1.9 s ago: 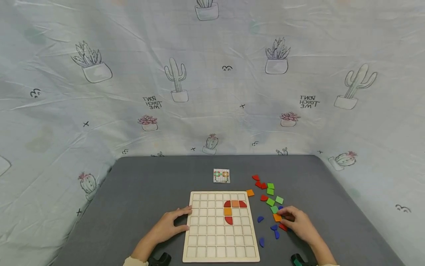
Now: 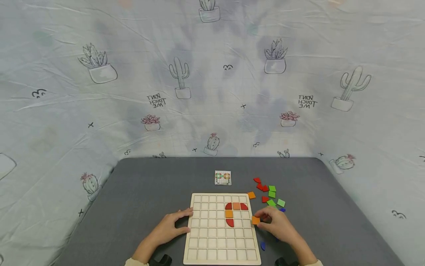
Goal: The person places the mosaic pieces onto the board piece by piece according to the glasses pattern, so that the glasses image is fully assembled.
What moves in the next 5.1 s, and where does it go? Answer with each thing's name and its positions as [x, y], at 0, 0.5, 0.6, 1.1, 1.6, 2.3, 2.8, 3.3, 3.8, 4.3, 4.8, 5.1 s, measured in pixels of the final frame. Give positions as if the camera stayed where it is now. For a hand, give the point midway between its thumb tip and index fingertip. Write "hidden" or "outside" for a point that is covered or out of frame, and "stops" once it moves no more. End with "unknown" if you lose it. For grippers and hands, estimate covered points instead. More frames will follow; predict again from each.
orange square tile: [256, 221] [241, 221] [240, 222] stops
red quarter-circle tile: [265, 199] [265, 199] [265, 199] [265, 199] [265, 199] [265, 199] [265, 199] [264, 199] [265, 198] [262, 197] [260, 200] [255, 209]
right hand: [253, 223] [239, 224] [238, 225] [237, 226] [236, 226] [241, 219] [260, 202] [263, 200] [262, 201] [260, 200] [259, 200] [254, 209]

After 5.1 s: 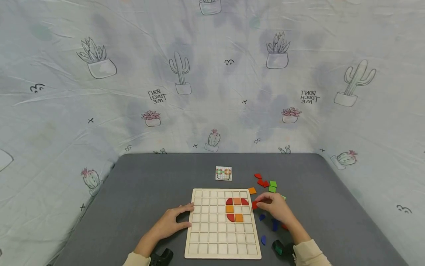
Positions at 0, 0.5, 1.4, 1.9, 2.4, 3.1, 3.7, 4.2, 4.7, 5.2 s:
red quarter-circle tile: [255, 205] [248, 218] stops
orange square tile: [252, 191] [252, 191] [252, 191] [252, 191] [252, 193] [254, 192] [246, 208] stops
right hand: [254, 205] [246, 217] [244, 220] [253, 205] [250, 192] [252, 194] [244, 210] [243, 211] [252, 206] [269, 216]

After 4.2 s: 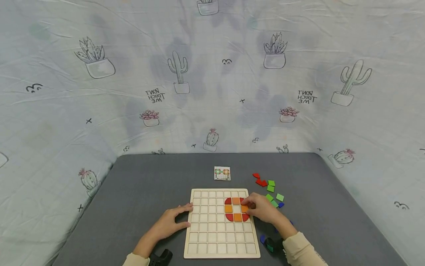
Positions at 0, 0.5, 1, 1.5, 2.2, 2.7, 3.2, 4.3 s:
blue semicircle tile: [274, 221] [274, 221] [274, 221] [273, 218] [268, 212] [258, 223] [248, 226] [245, 225]
right hand: [242, 211] [251, 206] [268, 216] [270, 222] [267, 216] [255, 222] [245, 226] [249, 222]

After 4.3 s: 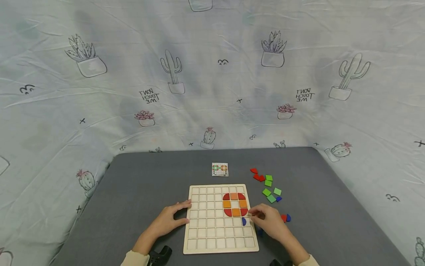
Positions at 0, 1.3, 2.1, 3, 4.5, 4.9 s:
blue semicircle tile: hidden [274, 220] [251, 230] [245, 231] stops
blue semicircle tile: [288, 218] [288, 218] [288, 218] [288, 218] [287, 217] [273, 224]
right hand: [248, 218] [272, 222] [249, 230] [251, 223] [286, 220] [272, 223]

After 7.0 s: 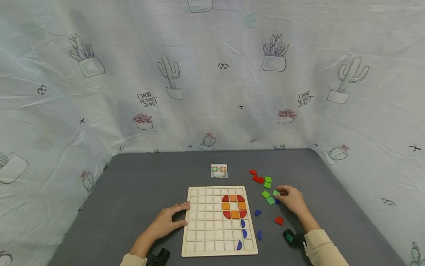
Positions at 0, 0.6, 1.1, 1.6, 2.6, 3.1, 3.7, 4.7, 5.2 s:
light green square tile: [276, 193] [275, 192] [259, 191] [233, 201] [217, 207] stops
right hand: [275, 195] [273, 194] [256, 193] [229, 203] [213, 209] [213, 208] [245, 200] [269, 204] [268, 202]

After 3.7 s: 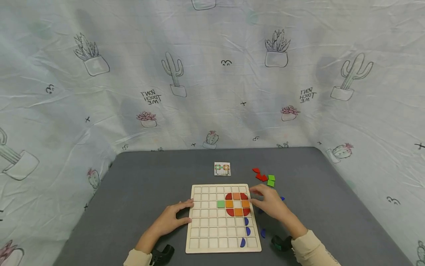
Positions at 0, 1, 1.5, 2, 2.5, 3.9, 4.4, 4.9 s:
green square tile: hidden [274, 199] [271, 196] [258, 194] [232, 196] [213, 204] stops
right hand: [248, 197] [273, 201] [271, 200] [257, 195] [229, 198] [210, 206] [224, 196] [265, 203]

